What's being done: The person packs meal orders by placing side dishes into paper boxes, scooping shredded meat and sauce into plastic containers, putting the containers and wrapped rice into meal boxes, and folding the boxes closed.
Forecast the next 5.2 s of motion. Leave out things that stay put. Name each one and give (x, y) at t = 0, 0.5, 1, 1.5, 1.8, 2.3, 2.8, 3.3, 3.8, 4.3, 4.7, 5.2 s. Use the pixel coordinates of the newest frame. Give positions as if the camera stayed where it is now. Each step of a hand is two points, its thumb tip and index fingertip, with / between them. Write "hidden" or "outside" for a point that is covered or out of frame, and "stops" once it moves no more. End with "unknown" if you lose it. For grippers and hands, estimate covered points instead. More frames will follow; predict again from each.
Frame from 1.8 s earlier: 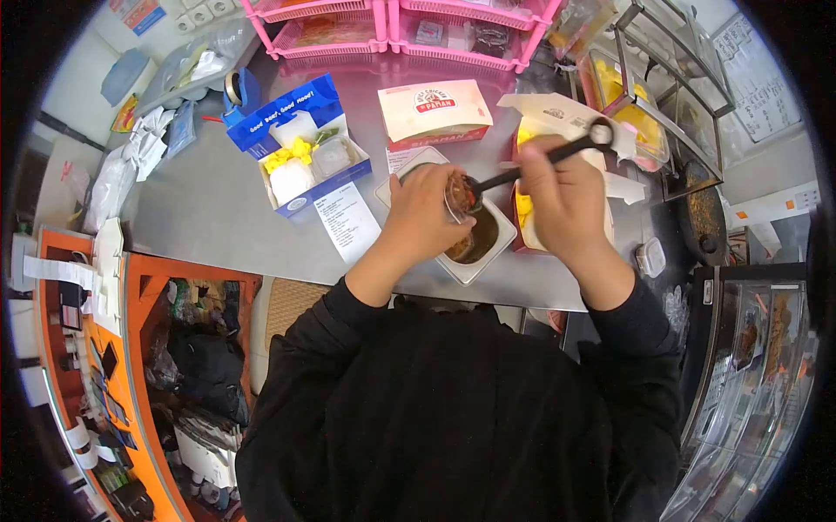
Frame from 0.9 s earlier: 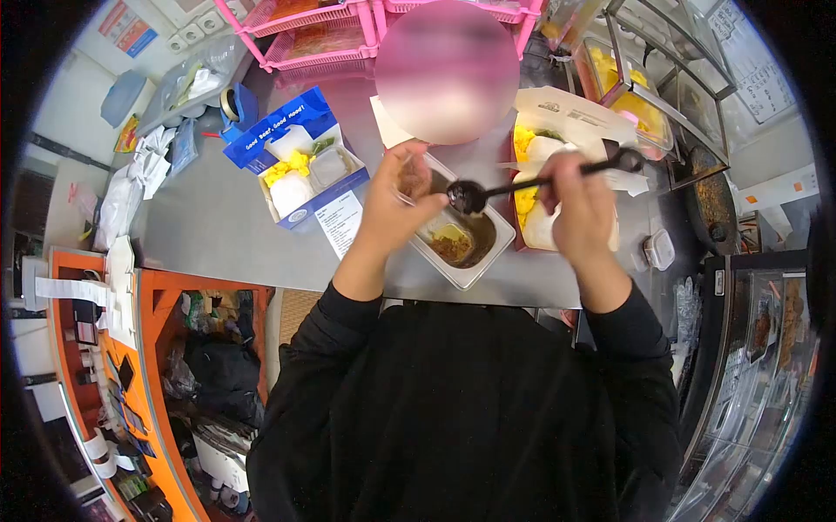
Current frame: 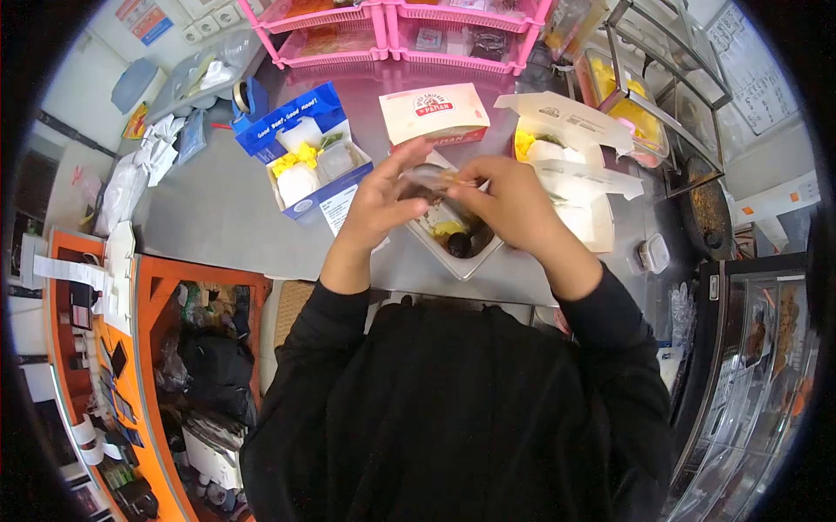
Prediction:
small clear plastic sauce bag: (432, 181) (445, 206) (453, 198) (397, 193) (284, 167) (309, 163) (274, 176) (309, 183) (300, 200) (305, 208) (310, 203) (311, 203)
black ladle: (468, 238) (468, 238) (468, 238) (468, 238) (465, 222) (495, 180) stops
left hand: (427, 205)/(421, 140) (429, 183)/(433, 176) (455, 169)/(460, 171) (400, 192)/(411, 187) (283, 166)/(294, 163) (297, 168)/(307, 155) (272, 183)/(260, 163) (311, 238)/(295, 214) (309, 236)/(296, 211) (302, 217)/(299, 207) (296, 205)/(297, 207) (302, 208)/(297, 206)
right hand: (459, 191)/(468, 183) (460, 183)/(456, 185) (471, 162)/(461, 168) (439, 169)/(437, 170) (496, 189)/(490, 184) (325, 185)/(314, 147) (291, 169)/(288, 158) (320, 175)/(316, 174) (310, 193)/(312, 188) (318, 202)/(316, 197) (327, 194)/(328, 188) (328, 191)/(328, 185)

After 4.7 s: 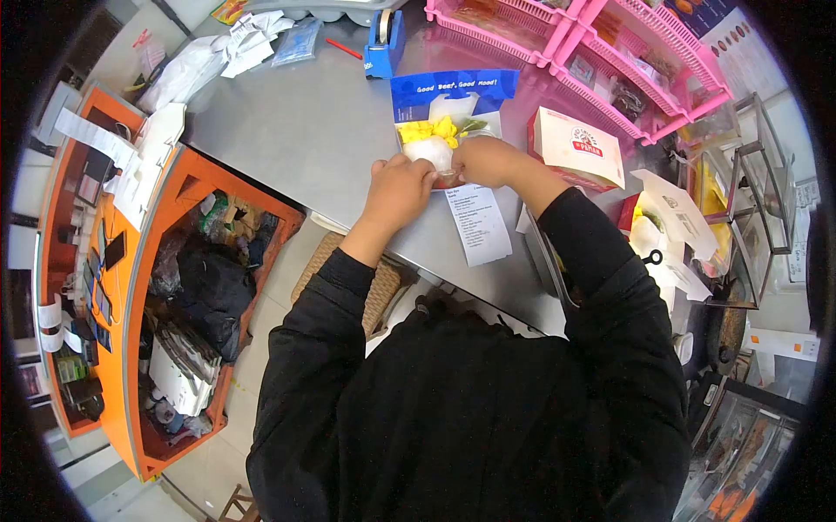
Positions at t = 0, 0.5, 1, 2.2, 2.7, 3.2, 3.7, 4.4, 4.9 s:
black ladle: (650, 258) (650, 258) (650, 258) (650, 258) (650, 258) (701, 355) hidden hidden hidden
stainless steel sauce pan: (547, 258) (547, 258) (547, 258) (547, 258) (547, 258) (630, 292) (716, 346) (708, 345) (708, 345)
small lidded plastic container: (683, 347) (683, 347) (683, 347) (683, 347) (683, 347) (683, 347) (683, 347) (683, 343) (702, 356)
left hand: (432, 175)/(428, 177) (435, 181)/(428, 175) (448, 179)/(445, 169) (460, 248)/(455, 217) (522, 271)/(513, 258) (646, 336)/(649, 321) (648, 295)/(651, 277) (462, 202)/(441, 192) (428, 136)/(365, 108)
right hand: (463, 178)/(463, 172) (464, 175)/(464, 168) (647, 228)/(651, 200) (464, 247)/(470, 230) (618, 325)/(625, 317) (676, 352)/(676, 337) (714, 368)/(714, 367) (677, 344)/(695, 336) (695, 378)/(714, 346)

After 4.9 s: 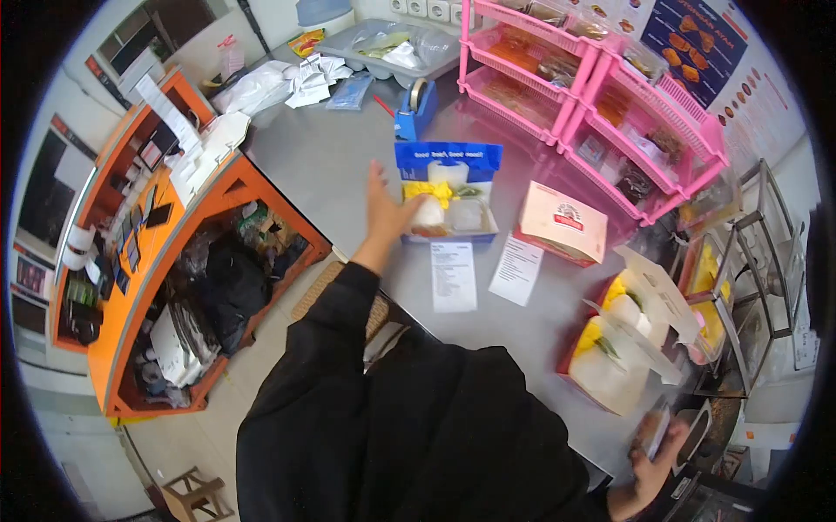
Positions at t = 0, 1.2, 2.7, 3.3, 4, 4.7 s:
blue paper meal box: (448, 196) (405, 179) (384, 178) (377, 182) (405, 188) (394, 177)
small lidded plastic container: (652, 433) (487, 152) stops
white paper order receipt: (453, 277) (453, 277) (453, 277) (453, 277) (453, 277) (449, 174)
left hand: (421, 194)/(377, 163) (351, 159)/(352, 130) (351, 205)/(362, 179) (351, 180)/(343, 150) (374, 192)/(358, 157) (350, 163)/(368, 169)
right hand: (635, 453)/(668, 424) (456, 165)/(462, 141) (406, 180)/(412, 168) (394, 121)/(399, 125) (399, 217)/(399, 220) (410, 179)/(412, 172)

